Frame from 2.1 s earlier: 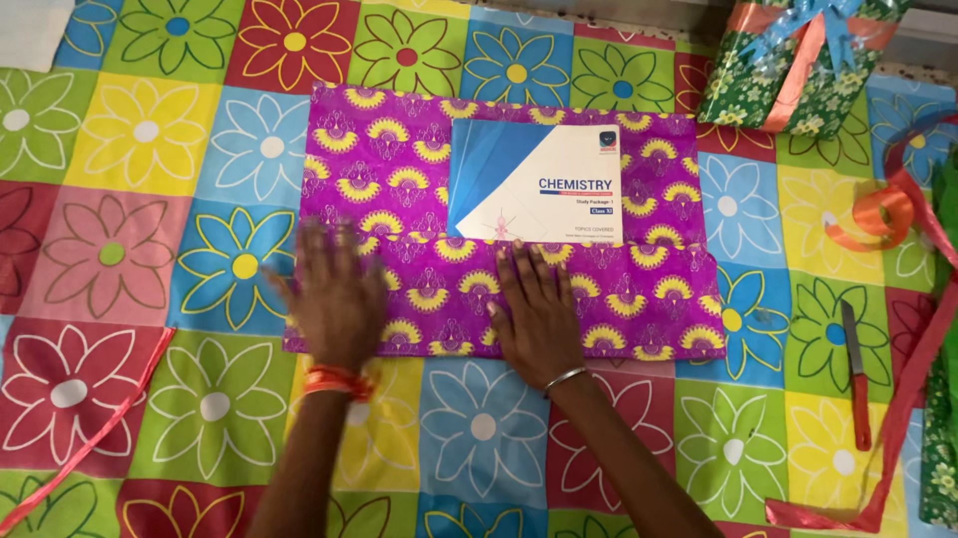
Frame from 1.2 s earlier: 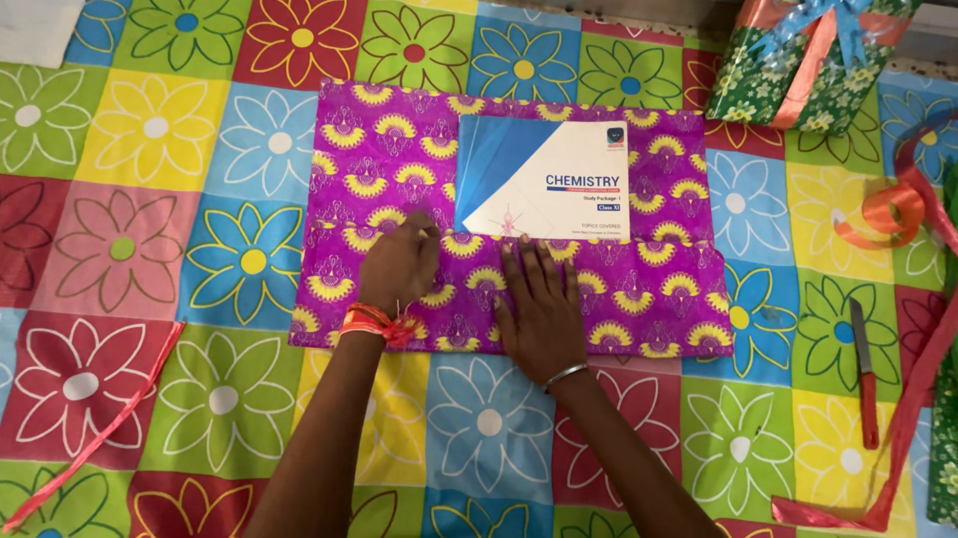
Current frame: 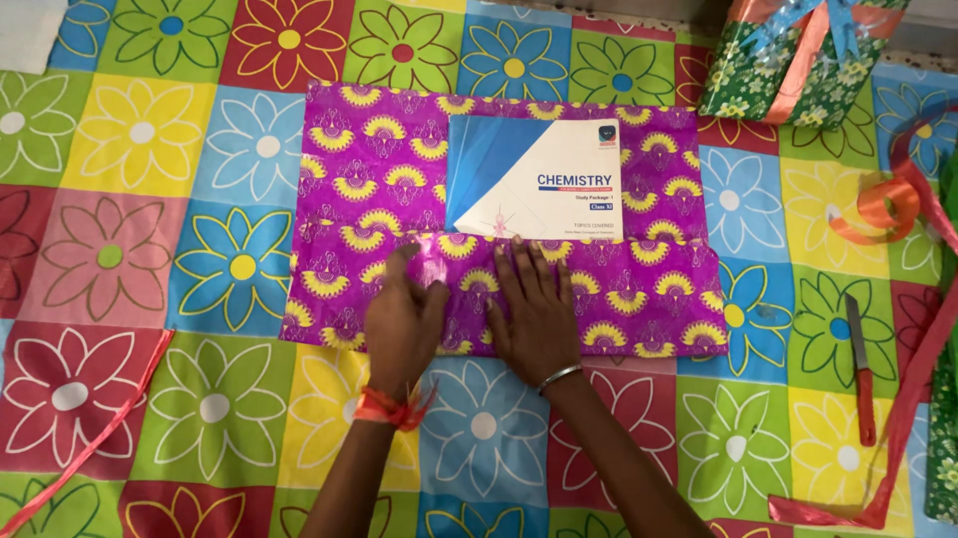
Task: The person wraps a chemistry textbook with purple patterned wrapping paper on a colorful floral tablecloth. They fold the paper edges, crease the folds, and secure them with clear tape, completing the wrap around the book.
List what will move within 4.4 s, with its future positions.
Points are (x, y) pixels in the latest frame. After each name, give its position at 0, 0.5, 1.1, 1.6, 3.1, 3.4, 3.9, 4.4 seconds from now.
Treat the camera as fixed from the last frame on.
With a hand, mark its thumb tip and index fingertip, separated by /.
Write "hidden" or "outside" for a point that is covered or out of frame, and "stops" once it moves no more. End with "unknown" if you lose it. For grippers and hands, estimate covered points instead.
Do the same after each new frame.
left hand: (440, 285)/(416, 248) (427, 252)/(424, 233) (435, 255)/(414, 245) (431, 242)/(428, 257) (442, 277)/(437, 241) (439, 270)/(438, 237) (323, 246)/(269, 215) (350, 224)/(349, 225)
right hand: (489, 301)/(500, 251) (491, 302)/(501, 250) (491, 303)/(502, 251) (490, 302)/(495, 252) (489, 297)/(498, 239) (487, 295)/(495, 225) stops

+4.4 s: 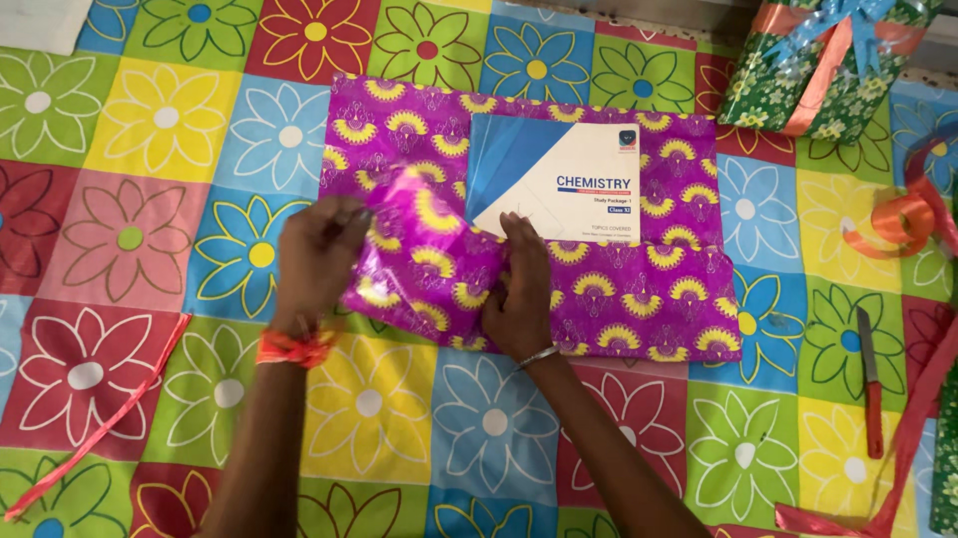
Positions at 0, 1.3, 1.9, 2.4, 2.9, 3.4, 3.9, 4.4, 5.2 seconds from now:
left hand: (368, 216)/(367, 217) (431, 272)/(409, 255) (477, 311)/(418, 272) (487, 309)/(446, 261) (488, 315)/(430, 256) (486, 318)/(438, 265) (492, 340)/(419, 278) (485, 321)/(437, 261) (479, 300)/(443, 252)
right hand: (508, 288)/(506, 219) (506, 277)/(523, 212) (537, 258)/(563, 226) (551, 253)/(551, 229) (549, 252)/(545, 232) (549, 251)/(543, 232) (549, 251)/(541, 234) (547, 251)/(539, 234) (489, 247)/(501, 242)

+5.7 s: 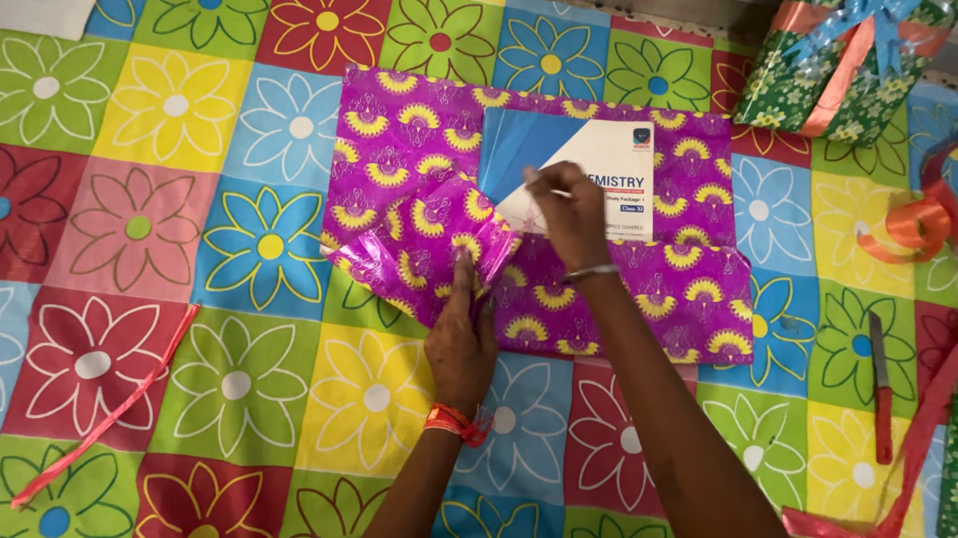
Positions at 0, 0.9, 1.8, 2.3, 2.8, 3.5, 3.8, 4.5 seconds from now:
left hand: (491, 301)/(461, 253) (502, 286)/(469, 251) (418, 170)/(461, 167) (419, 172)/(466, 169) (427, 300)/(454, 271) (450, 335)/(450, 287) (449, 287)/(459, 251) (451, 230)/(472, 200)
right hand: (526, 180)/(532, 190) (556, 266)/(542, 263) (531, 276)/(528, 276) (456, 314)/(513, 253) (450, 299)/(508, 257) (498, 288)/(524, 250) (544, 275)/(540, 245) (515, 289)/(534, 244)

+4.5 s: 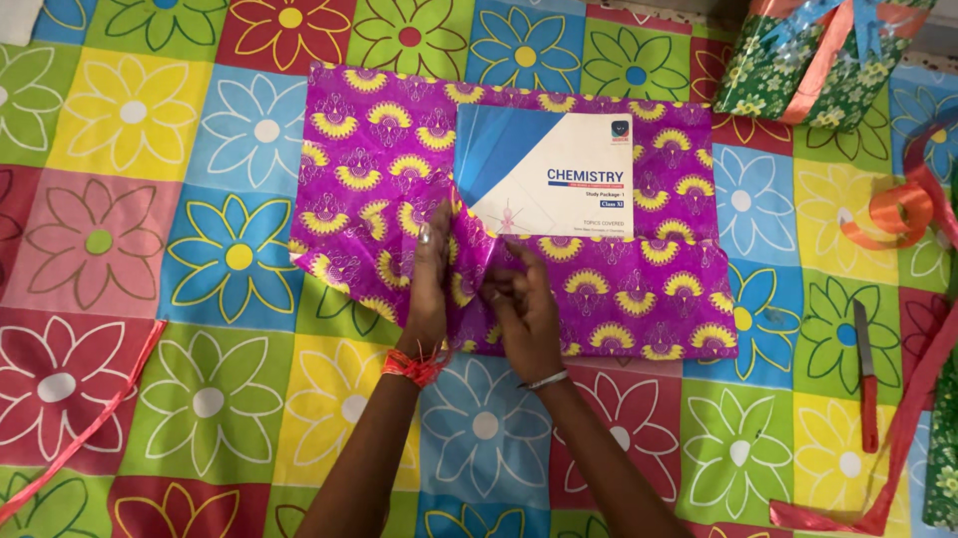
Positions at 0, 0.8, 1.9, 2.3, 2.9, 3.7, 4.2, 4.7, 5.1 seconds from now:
left hand: (423, 235)/(445, 202) (456, 249)/(466, 211) (447, 198)/(456, 179) (411, 232)/(436, 198) (455, 267)/(440, 214) (449, 259)/(433, 206) (426, 240)/(428, 211) (446, 266)/(437, 210) (443, 253)/(438, 205)
right hand: (493, 293)/(511, 246) (483, 294)/(497, 248) (480, 302)/(489, 238) (466, 288)/(481, 233) (458, 264)/(466, 219) (419, 399)/(460, 317) (408, 359)/(447, 262) (462, 290)/(445, 236) (451, 276)/(464, 214)

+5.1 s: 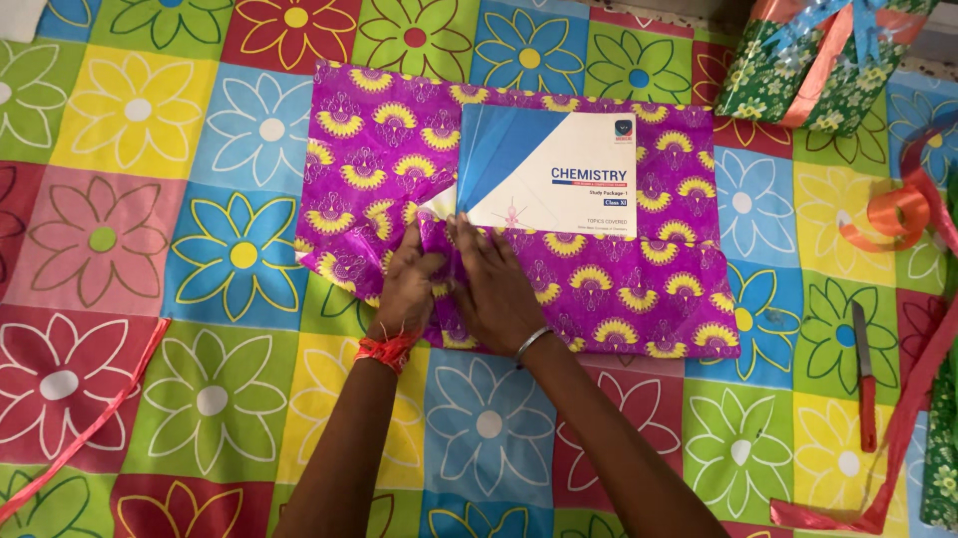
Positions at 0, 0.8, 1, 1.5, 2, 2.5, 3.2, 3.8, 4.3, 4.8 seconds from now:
left hand: (444, 255)/(438, 207) (391, 225)/(410, 214) (396, 225)/(439, 201) (429, 225)/(446, 196) (499, 243)/(475, 199) (523, 260)/(492, 217) (465, 228)/(471, 200) (449, 307)/(458, 261) (471, 345)/(466, 269) (488, 383)/(466, 285)
right hand: (452, 278)/(465, 216) (463, 276)/(457, 218) (468, 274)/(464, 214) (492, 263)/(507, 198) (515, 239)/(524, 196) (519, 239)/(521, 208) (499, 302)/(487, 256) (495, 299)/(485, 257) (495, 297)/(486, 256) (487, 289)/(487, 252)

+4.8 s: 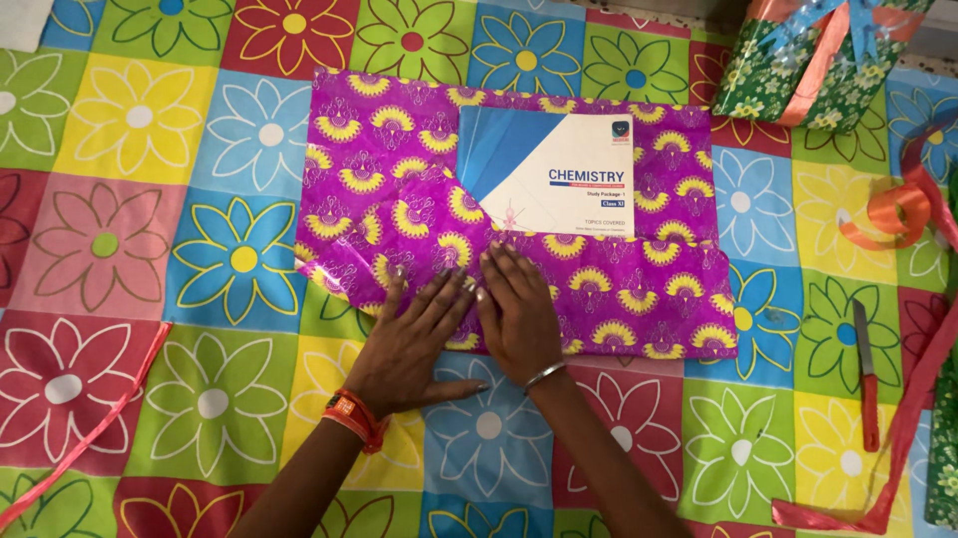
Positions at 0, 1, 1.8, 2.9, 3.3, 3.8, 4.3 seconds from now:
left hand: (486, 386)/(464, 288) (464, 311)/(449, 275) (452, 163)/(439, 147) (495, 328)/(471, 277) (498, 328)/(474, 277) (498, 330)/(471, 279) (497, 337)/(475, 279)
right hand: (485, 291)/(485, 255) (480, 292)/(477, 254) (482, 290)/(481, 248) (555, 252)/(565, 223) (614, 234)/(631, 207) (601, 233)/(623, 202) (472, 284)/(450, 252)

